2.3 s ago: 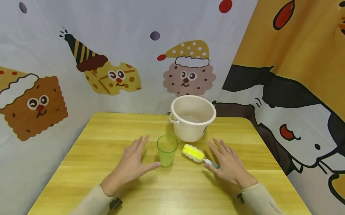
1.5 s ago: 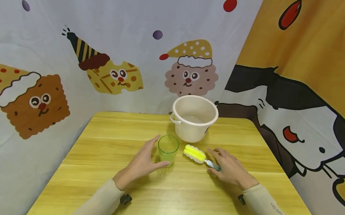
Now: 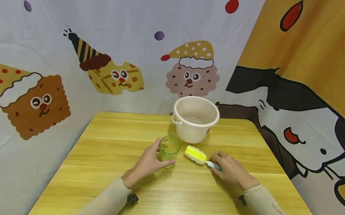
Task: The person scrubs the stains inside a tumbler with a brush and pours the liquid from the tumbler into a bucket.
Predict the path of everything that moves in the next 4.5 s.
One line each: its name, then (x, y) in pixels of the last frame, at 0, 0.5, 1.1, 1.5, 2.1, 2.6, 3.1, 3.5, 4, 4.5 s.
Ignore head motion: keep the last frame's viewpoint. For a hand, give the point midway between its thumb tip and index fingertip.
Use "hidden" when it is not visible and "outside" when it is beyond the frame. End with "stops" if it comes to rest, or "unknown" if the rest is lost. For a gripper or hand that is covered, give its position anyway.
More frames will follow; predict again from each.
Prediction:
yellow sponge brush with teal handle: (210, 164) (209, 164) (209, 163) (210, 163) (209, 163) (209, 163) (210, 160) (211, 156) (210, 153) (212, 152)
right hand: (212, 166) (212, 168) (212, 168) (212, 166) (213, 166) (212, 167) (213, 164) (214, 161) (215, 158) (215, 156)

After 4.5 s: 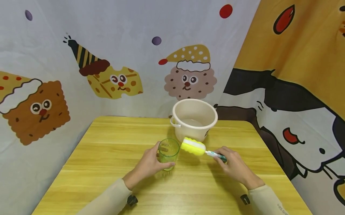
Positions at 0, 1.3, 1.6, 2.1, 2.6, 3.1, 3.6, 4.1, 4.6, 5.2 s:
yellow sponge brush with teal handle: (210, 153) (211, 149) (211, 147) (210, 147) (210, 146) (209, 144) (206, 144) (204, 142) (204, 140) (201, 135)
right hand: (214, 157) (215, 152) (215, 151) (214, 150) (214, 150) (213, 149) (210, 147) (209, 145) (209, 141) (205, 136)

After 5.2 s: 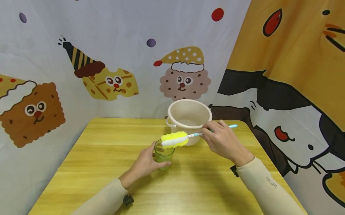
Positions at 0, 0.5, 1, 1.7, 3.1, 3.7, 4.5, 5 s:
yellow sponge brush with teal handle: (196, 134) (193, 132) (190, 130) (183, 128) (174, 132) (171, 136) (168, 142) (167, 143)
right hand: (199, 134) (197, 131) (193, 129) (187, 125) (177, 130) (173, 134) (170, 141) (168, 144)

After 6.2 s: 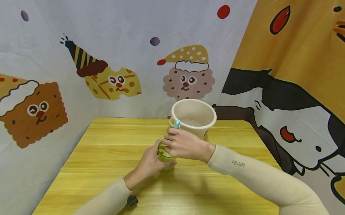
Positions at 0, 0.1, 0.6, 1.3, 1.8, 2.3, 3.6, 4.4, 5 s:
yellow sponge brush with teal handle: (170, 145) (171, 145) (171, 144) (175, 140) (177, 136) (180, 133) (179, 129) (179, 130) (179, 132)
right hand: (170, 147) (170, 147) (171, 145) (175, 140) (180, 136) (181, 134) (181, 130) (182, 131) (182, 134)

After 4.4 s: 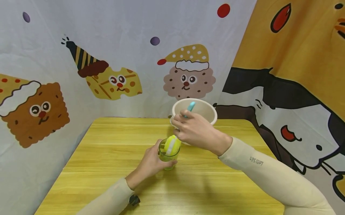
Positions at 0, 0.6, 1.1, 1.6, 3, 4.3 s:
yellow sponge brush with teal handle: (179, 130) (179, 131) (179, 135) (178, 136) (174, 135) (174, 138)
right hand: (182, 130) (182, 133) (183, 136) (179, 137) (174, 134) (176, 137)

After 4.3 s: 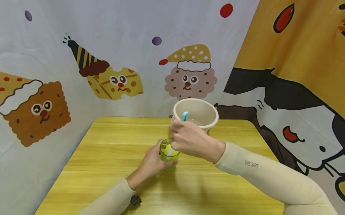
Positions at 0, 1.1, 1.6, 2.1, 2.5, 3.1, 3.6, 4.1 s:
right hand: (177, 137) (172, 138) (174, 137) (176, 137) (177, 140) (177, 143) (171, 140) (170, 136)

